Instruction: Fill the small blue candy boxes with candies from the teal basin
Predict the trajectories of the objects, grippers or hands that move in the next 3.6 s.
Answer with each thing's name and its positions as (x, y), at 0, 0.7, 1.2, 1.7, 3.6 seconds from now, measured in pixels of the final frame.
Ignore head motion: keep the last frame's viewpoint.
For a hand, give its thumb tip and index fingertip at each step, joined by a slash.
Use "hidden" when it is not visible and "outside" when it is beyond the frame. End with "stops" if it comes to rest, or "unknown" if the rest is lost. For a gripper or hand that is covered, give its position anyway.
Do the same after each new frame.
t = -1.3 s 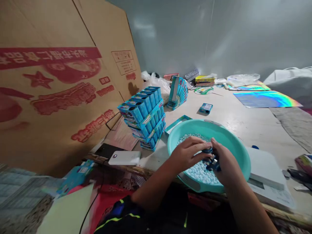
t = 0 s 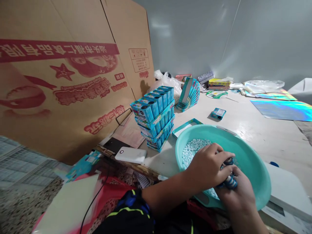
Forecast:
bunch of blue bottle caps: (229, 175) (226, 177) (224, 177) (223, 174) (221, 179)
small blue cap: hidden hidden (144, 104) (146, 111) (146, 111)
left hand: (237, 169)/(235, 155) (145, 105)/(145, 103) (142, 105)/(143, 104) (142, 100)/(147, 102) (148, 105)/(143, 96)
right hand: (221, 166)/(220, 155) (223, 162)/(228, 165) (224, 160)/(226, 163) (221, 161)/(224, 164) (210, 181)/(217, 175)

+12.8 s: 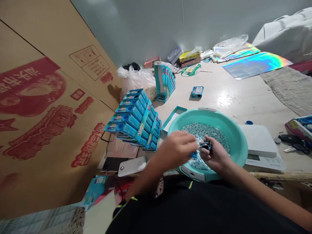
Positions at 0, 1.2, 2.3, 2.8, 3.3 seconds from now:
bunch of blue bottle caps: (207, 146) (204, 148) (213, 145) stops
small blue cap: (194, 155) (194, 155) hidden hidden (172, 130)
left hand: (190, 147)/(191, 153) (137, 98)/(143, 94) (195, 154)/(196, 155) unknown
right hand: (203, 138)/(205, 141) (200, 138)/(203, 142) (214, 135)/(215, 139) (213, 135)/(214, 139) (211, 136)/(212, 139)

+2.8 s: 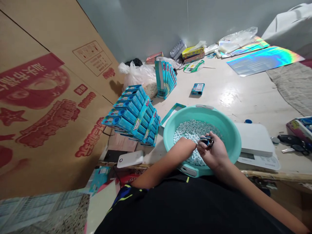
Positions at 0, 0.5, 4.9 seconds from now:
teal cardboard display tray: (171, 114) (171, 114) (112, 90)
right hand: (208, 133)/(208, 136) (206, 134)/(206, 137) (257, 153)/(257, 150)

